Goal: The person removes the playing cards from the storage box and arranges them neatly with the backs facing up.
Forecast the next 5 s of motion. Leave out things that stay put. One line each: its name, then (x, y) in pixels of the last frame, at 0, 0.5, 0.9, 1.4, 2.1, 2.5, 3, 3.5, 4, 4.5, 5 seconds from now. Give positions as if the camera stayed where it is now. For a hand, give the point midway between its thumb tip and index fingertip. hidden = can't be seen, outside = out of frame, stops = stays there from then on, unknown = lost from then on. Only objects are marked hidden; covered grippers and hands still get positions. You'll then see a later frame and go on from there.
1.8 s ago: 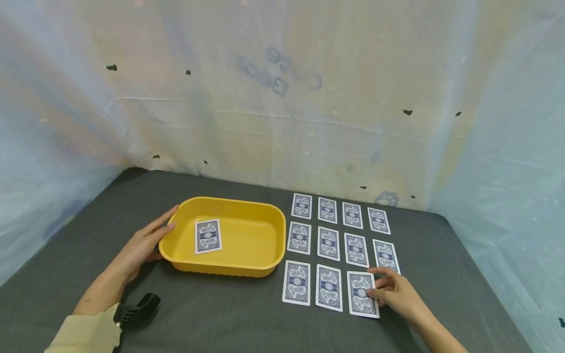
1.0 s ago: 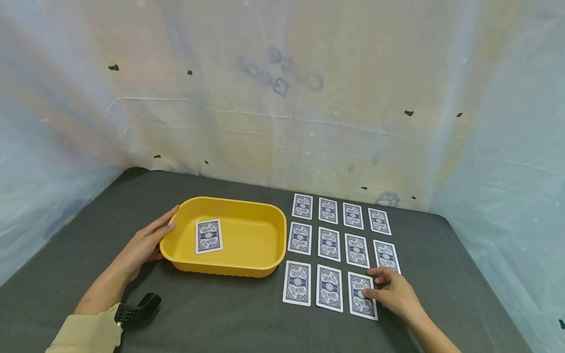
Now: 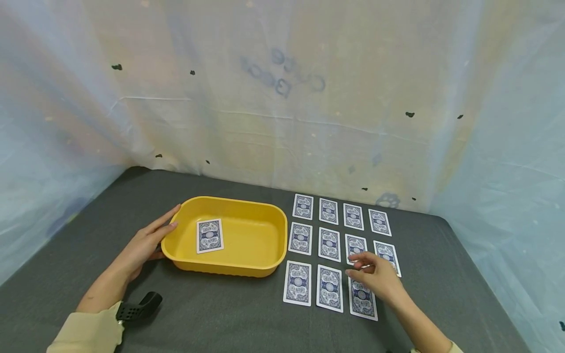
right hand: (344, 267) (329, 257) (316, 251) (300, 244) (278, 235) (266, 231) (247, 230) (231, 232) (223, 234) (213, 236) (206, 232)

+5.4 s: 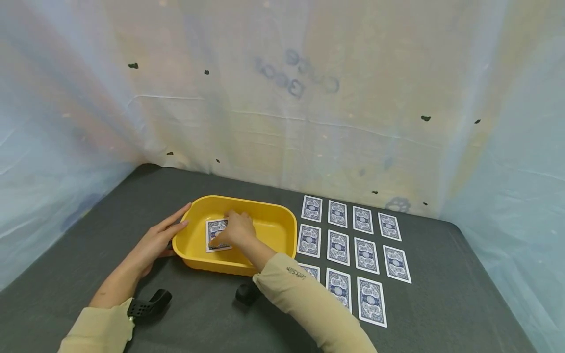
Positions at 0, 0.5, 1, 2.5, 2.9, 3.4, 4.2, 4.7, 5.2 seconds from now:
blue-backed playing card: (219, 235) (217, 237) (217, 243) (237, 241) (246, 235) (254, 233) (274, 235) (286, 238) (297, 245)
right hand: (213, 231) (213, 236) (218, 237) (242, 230) (251, 224) (260, 222) (280, 224) (291, 227) (303, 234)

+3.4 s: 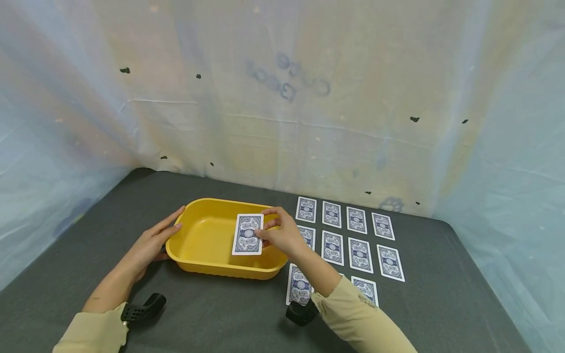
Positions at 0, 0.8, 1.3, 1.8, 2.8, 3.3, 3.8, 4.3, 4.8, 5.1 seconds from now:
blue-backed playing card: (248, 234) (268, 236) (280, 239) (291, 245) (319, 260) (334, 268) (348, 276) (363, 287) (372, 293) (378, 296)
right hand: (253, 223) (274, 226) (285, 228) (296, 235) (325, 248) (339, 257) (353, 265) (368, 277) (378, 284) (384, 288)

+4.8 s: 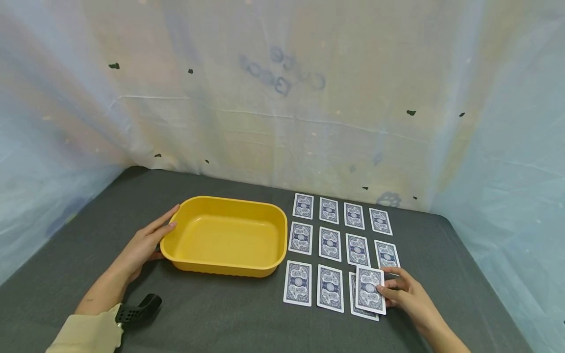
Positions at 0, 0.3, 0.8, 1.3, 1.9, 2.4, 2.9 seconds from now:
blue-backed playing card: (370, 289) (376, 292) (389, 298) (397, 302) stops
right hand: (376, 280) (382, 284) (394, 288) (402, 291) (403, 292) (402, 294) (398, 286)

